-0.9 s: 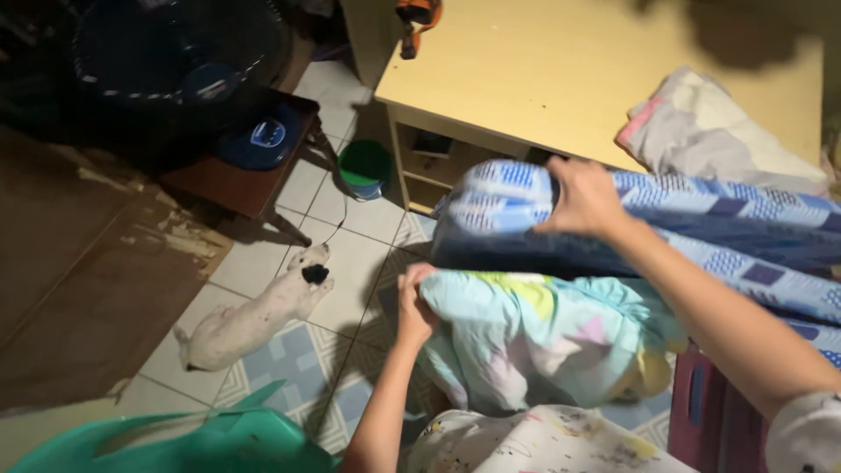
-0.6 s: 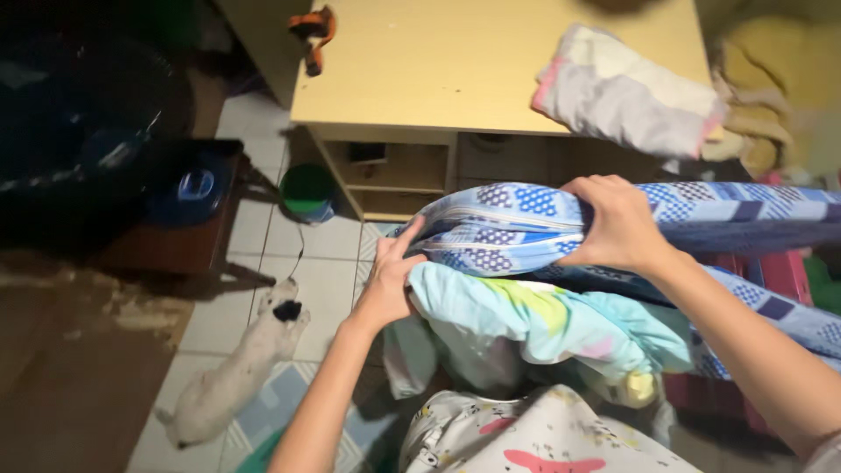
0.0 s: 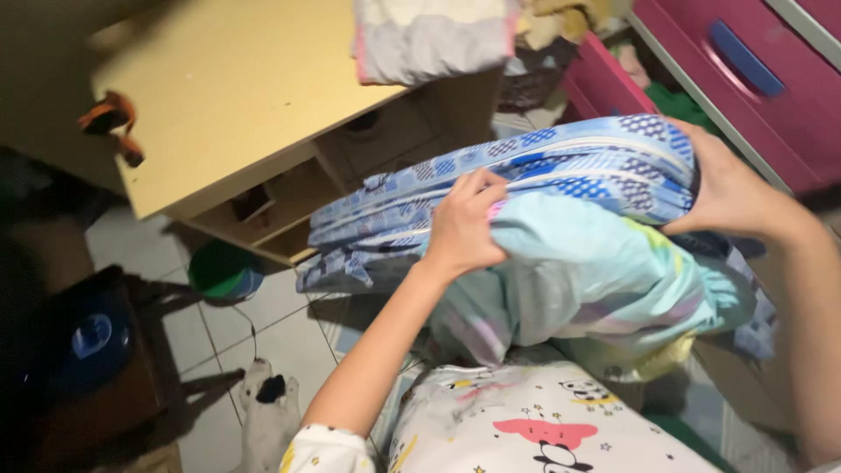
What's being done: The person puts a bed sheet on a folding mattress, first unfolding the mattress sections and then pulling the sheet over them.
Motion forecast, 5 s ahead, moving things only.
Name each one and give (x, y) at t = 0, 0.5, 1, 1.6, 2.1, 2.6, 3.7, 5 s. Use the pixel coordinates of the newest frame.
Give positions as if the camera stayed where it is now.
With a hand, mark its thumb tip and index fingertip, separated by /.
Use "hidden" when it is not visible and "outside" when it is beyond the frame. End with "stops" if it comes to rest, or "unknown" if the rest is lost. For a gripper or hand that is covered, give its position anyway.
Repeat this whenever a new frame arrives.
blue patterned folding mattress: (526, 184) (607, 249) (621, 276) (639, 274) (645, 263) (629, 281) (607, 296) (600, 266)
pastel turquoise bed sheet: (585, 282) (702, 356) (657, 377) (642, 361) (646, 356) (618, 356) (528, 297) (533, 339)
left hand: (509, 234)/(503, 204) (718, 315)/(728, 272) (650, 332)/(666, 312) (613, 290)/(606, 281) (587, 245)/(572, 247) (543, 274)/(534, 277) (429, 205)/(414, 208) (441, 385)/(447, 387)
right hand: (655, 232)/(664, 113) (802, 256)/(801, 252) (656, 312)/(670, 266) (642, 297)/(671, 250) (633, 274)/(659, 245) (622, 302)/(629, 285) (657, 314)/(690, 305) (611, 251)/(601, 247)

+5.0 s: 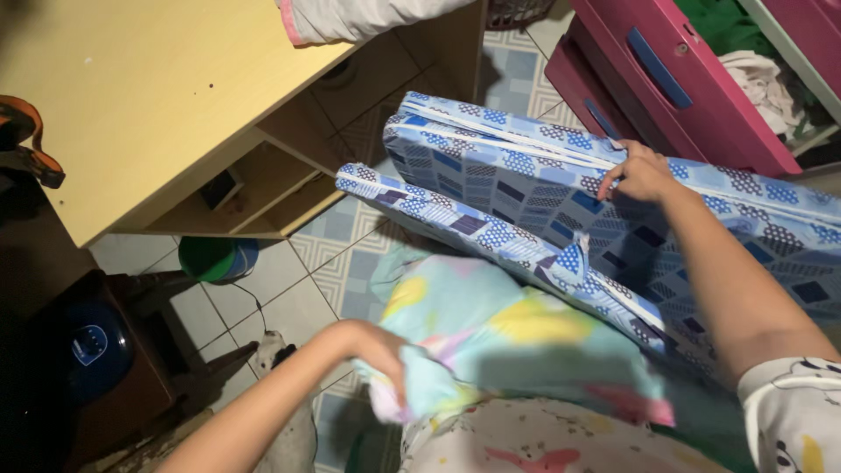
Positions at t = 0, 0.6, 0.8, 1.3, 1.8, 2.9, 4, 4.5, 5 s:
blue patterned folding mattress: (598, 217) (611, 246) (616, 254) (608, 259) (601, 259) (613, 258) (617, 246) (625, 253) (625, 251)
pastel turquoise bed sheet: (506, 335) (449, 271) (465, 273) (460, 270) (442, 278) (451, 273) (455, 269) (446, 257) (458, 236)
left hand: (400, 404)/(413, 394) (290, 213)/(297, 212) (364, 202)/(373, 207) (397, 211)/(403, 215) (359, 207)/(364, 200) (446, 202)/(442, 197) (437, 270)/(431, 272) (478, 250)/(482, 259) (513, 236)/(532, 222)
right hand: (612, 198)/(600, 193) (651, 244)/(639, 238) (640, 270)/(634, 263) (586, 294)/(582, 254) (586, 296)/(570, 258) (594, 289)/(583, 255) (565, 273)/(563, 237) (557, 270)/(561, 237) (558, 268)/(556, 240)

